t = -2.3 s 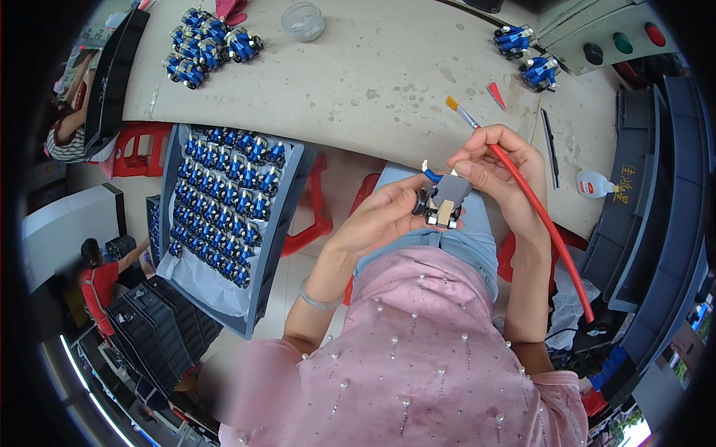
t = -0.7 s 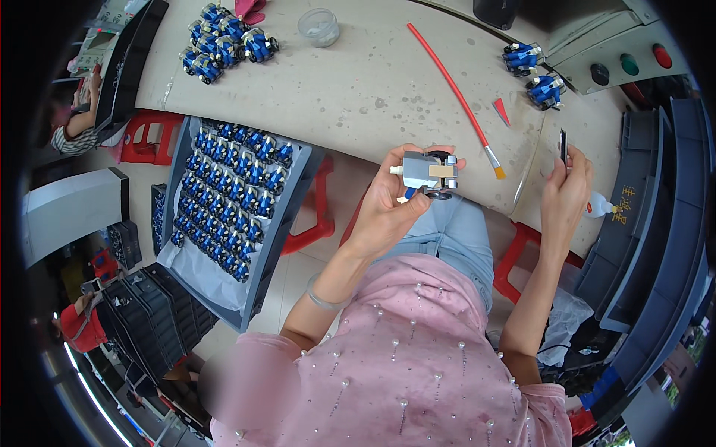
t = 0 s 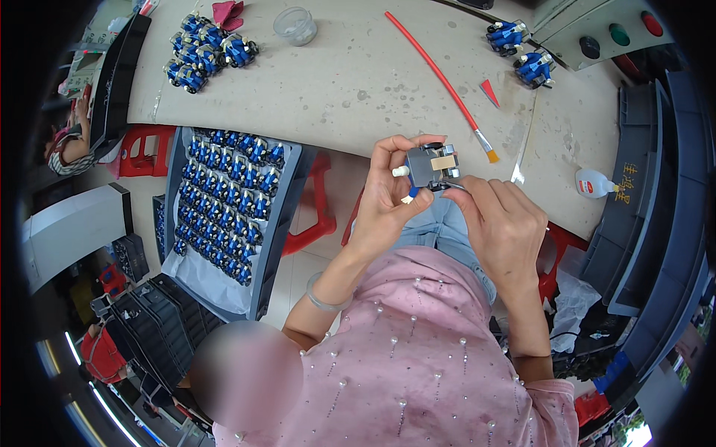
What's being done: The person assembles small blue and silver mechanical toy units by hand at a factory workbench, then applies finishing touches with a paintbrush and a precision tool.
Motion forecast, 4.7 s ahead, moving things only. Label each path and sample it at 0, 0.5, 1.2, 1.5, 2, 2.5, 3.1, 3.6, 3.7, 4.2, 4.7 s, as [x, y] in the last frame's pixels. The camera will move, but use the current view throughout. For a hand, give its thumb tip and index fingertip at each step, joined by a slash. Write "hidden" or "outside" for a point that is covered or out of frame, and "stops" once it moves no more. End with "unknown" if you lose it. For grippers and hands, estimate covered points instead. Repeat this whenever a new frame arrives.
blue wheelchair toy figure: [430, 168] [430, 172] [431, 169] [424, 167] [405, 160] [402, 159] [400, 176] [420, 194] [426, 194] [424, 177] [418, 166]
slim metal craft knife: [456, 187] [453, 189] [453, 190] [456, 186] [485, 194] [457, 202] [456, 155] [467, 160] [468, 159] [501, 157] [455, 185]
left hand: [432, 192]/[417, 145] [435, 195]/[415, 147] [437, 193]/[416, 144] [435, 192]/[410, 144] [428, 182]/[388, 135] [422, 179]/[381, 135] [429, 184]/[381, 164] [439, 207]/[408, 151] [443, 212]/[426, 142] [434, 183]/[425, 148] [433, 181]/[410, 138]
right hand: [454, 195]/[472, 190] [453, 199]/[474, 195] [456, 199]/[472, 189] [454, 195]/[471, 186] [488, 195]/[468, 178] [461, 209]/[454, 189] [436, 179]/[429, 163] [444, 191]/[439, 166] [452, 191]/[444, 165] [488, 188]/[487, 159] [467, 199]/[461, 174]

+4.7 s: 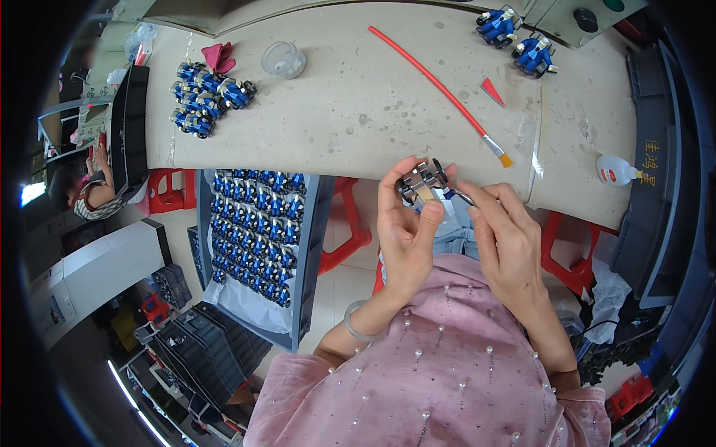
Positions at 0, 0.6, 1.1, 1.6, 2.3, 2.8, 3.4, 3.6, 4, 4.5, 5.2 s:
slim metal craft knife: [467, 200] [457, 194] [461, 193] [458, 195] [456, 194] stops
right hand: [480, 213]/[471, 188] [471, 210]/[462, 188] [472, 213]/[465, 191] [470, 217]/[463, 191] [471, 215]/[462, 192] [464, 217]/[465, 186] [464, 219]/[464, 188] [466, 218]/[466, 187] stops

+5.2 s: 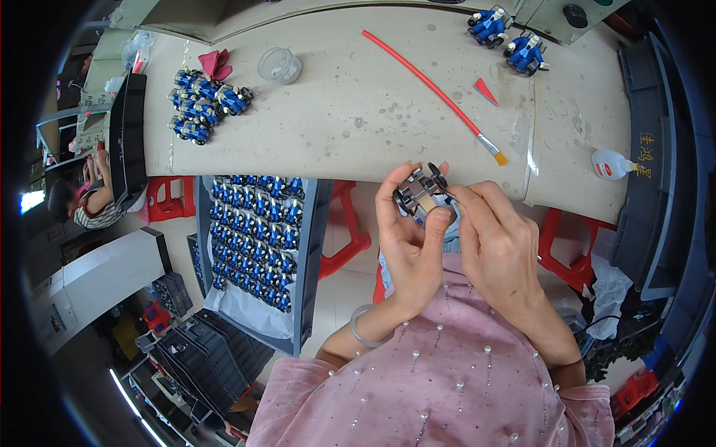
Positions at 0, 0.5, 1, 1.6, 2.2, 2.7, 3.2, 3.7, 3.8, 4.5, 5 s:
blue wheelchair toy figure: [423, 192] [424, 194] [424, 194] [424, 193] [421, 190] [400, 191] [395, 191] [409, 191] [411, 191] [400, 193] [397, 193]
red-handled paintbrush: [440, 92] [440, 92] [440, 92] [440, 92] [440, 92] [440, 92] [561, 94] [579, 213] [573, 225] [438, 95] [428, 95]
slim metal craft knife: [450, 196] [452, 196] [451, 196] [455, 200] [460, 196] [524, 113] [531, 123] stops
right hand: [468, 217]/[462, 189] [467, 218]/[463, 188] [469, 221]/[463, 192] [472, 220]/[466, 192] [481, 210]/[471, 179] [520, 136]/[514, 102] [483, 155]/[482, 135] [458, 201]/[456, 191] [459, 201]/[458, 190] [483, 142]/[477, 118] [487, 99]/[485, 87]

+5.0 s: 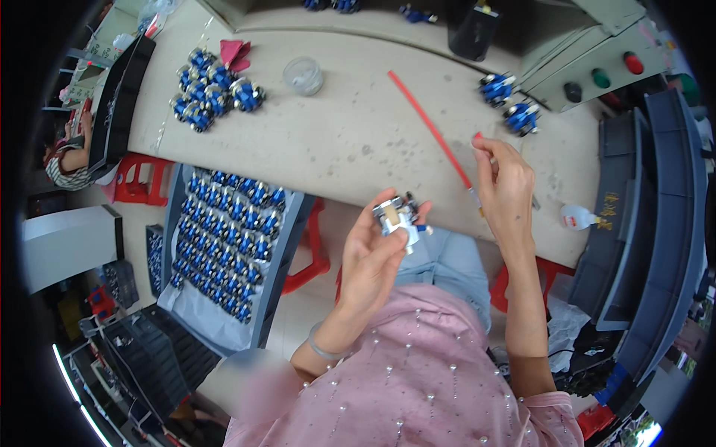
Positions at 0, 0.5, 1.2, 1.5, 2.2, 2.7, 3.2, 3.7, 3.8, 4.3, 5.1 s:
blue wheelchair toy figure: [397, 219] [376, 207] [372, 209] [380, 210] [378, 204] [387, 202] [401, 203] [402, 213] [399, 210] [405, 213] [433, 119]
small piece of yellowish tape: hidden hidden [493, 8] [492, 12] [500, 23] [436, 196] [422, 206] hidden hidden hidden hidden
left hand: [404, 229]/[397, 190] [382, 218]/[375, 177] [386, 224]/[375, 178] [392, 225]/[381, 179] [387, 214]/[380, 173] [407, 217]/[383, 170] [418, 224]/[392, 177] [417, 233]/[394, 186] [415, 232]/[390, 182] [415, 233]/[393, 174] [451, 150]/[425, 96]
right hand: [487, 151]/[486, 140] outside/[505, 14] [500, 6]/[507, 11] [492, 17]/[501, 21] [506, 29]/[514, 21] [432, 195]/[437, 148] [427, 201]/[436, 174] [424, 209]/[438, 183] [420, 212]/[429, 189] [419, 215]/[412, 183] [459, 106]/[430, 115]

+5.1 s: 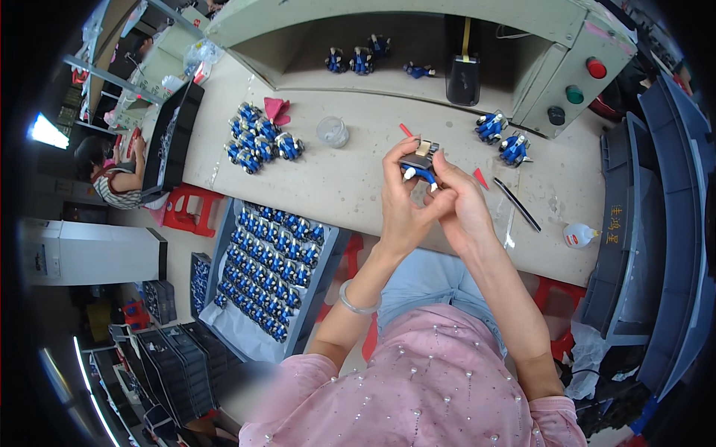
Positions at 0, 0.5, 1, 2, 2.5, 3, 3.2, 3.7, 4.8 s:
blue wheelchair toy figure: [420, 164] [370, 69] [383, 72] [383, 72] hidden hidden hidden hidden hidden
red-handled paintbrush: [407, 132] [407, 132] [449, 183] [619, 313] [523, 309] [530, 300] [540, 292] [549, 304] [524, 301]
blue wheelchair toy figure: [491, 126] [491, 126] [491, 126] [465, 136] [443, 275] [440, 287] [445, 279] stops
left hand: [442, 187]/[415, 147] [385, 74]/[364, 65] [387, 89]/[357, 64] [474, 156]/[466, 119] [435, 287]/[444, 245] [428, 295]/[447, 265] [439, 292]/[449, 259] [450, 286]/[457, 254] [437, 286]/[462, 257]
right hand: [443, 152]/[425, 161] [499, 205]/[500, 191] [470, 215]/[474, 205] [569, 277]/[572, 273] [491, 288]/[487, 281] [485, 282]/[484, 280] [492, 283]/[492, 281] [501, 275]/[500, 272] [509, 273]/[503, 266]

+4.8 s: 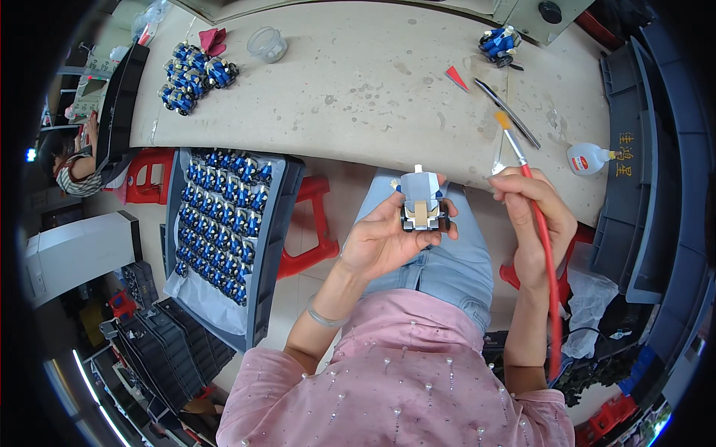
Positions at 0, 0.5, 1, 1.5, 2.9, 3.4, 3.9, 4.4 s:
red-handled paintbrush: [544, 232] [534, 242] [524, 243] [497, 246] [506, 248] [518, 231] [514, 229] [560, 244]
left hand: [404, 216]/[438, 177] [390, 211]/[433, 174] [412, 211]/[421, 168] [434, 233]/[409, 164] [431, 227]/[420, 174] [446, 240]/[404, 181] [424, 230]/[420, 176] [425, 222]/[408, 169]
right hand: [510, 193]/[501, 183] [497, 194]/[484, 189] [476, 200]/[474, 188] [440, 219]/[451, 186] [451, 198]/[460, 176] [457, 179]/[458, 165] [455, 180]/[456, 164] [503, 202]/[490, 179]

